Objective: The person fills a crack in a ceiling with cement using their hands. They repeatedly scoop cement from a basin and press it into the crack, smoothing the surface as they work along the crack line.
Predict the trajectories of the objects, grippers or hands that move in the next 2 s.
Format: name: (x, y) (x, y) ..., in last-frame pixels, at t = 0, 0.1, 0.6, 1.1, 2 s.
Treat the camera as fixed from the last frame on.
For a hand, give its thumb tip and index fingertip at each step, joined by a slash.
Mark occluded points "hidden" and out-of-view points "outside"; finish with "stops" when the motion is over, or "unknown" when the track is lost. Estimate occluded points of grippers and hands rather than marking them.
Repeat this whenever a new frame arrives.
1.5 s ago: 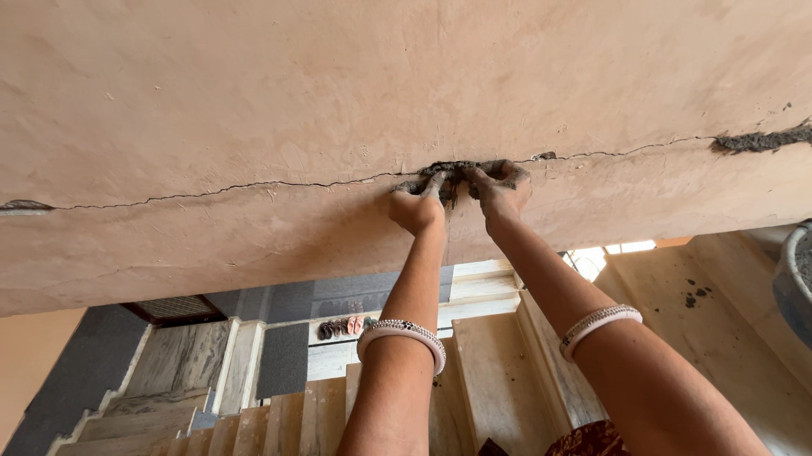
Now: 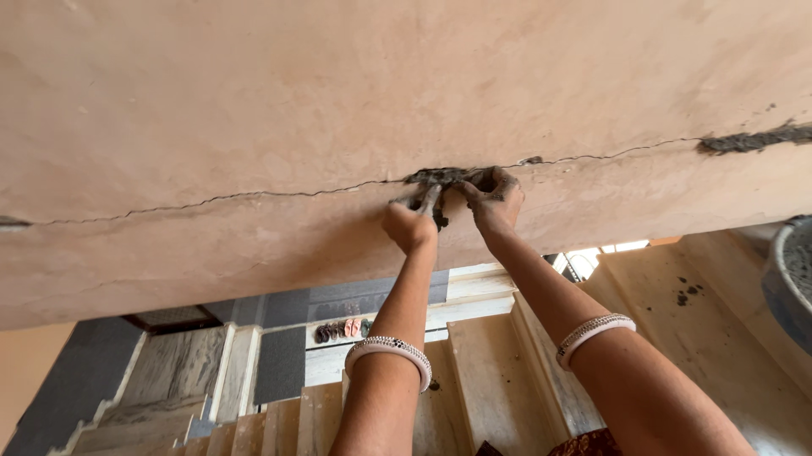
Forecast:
lump of wet grey cement: (443, 200) (457, 202) (638, 193) (808, 201) outside
left hand: (437, 187)/(420, 201) (454, 189)/(441, 206) (633, 188)/(627, 189) (772, 171)/(778, 193) (755, 190)/(754, 191)
right hand: (457, 181)/(472, 187) (468, 179)/(479, 186) (639, 172)/(644, 172) (811, 187)/outside outside

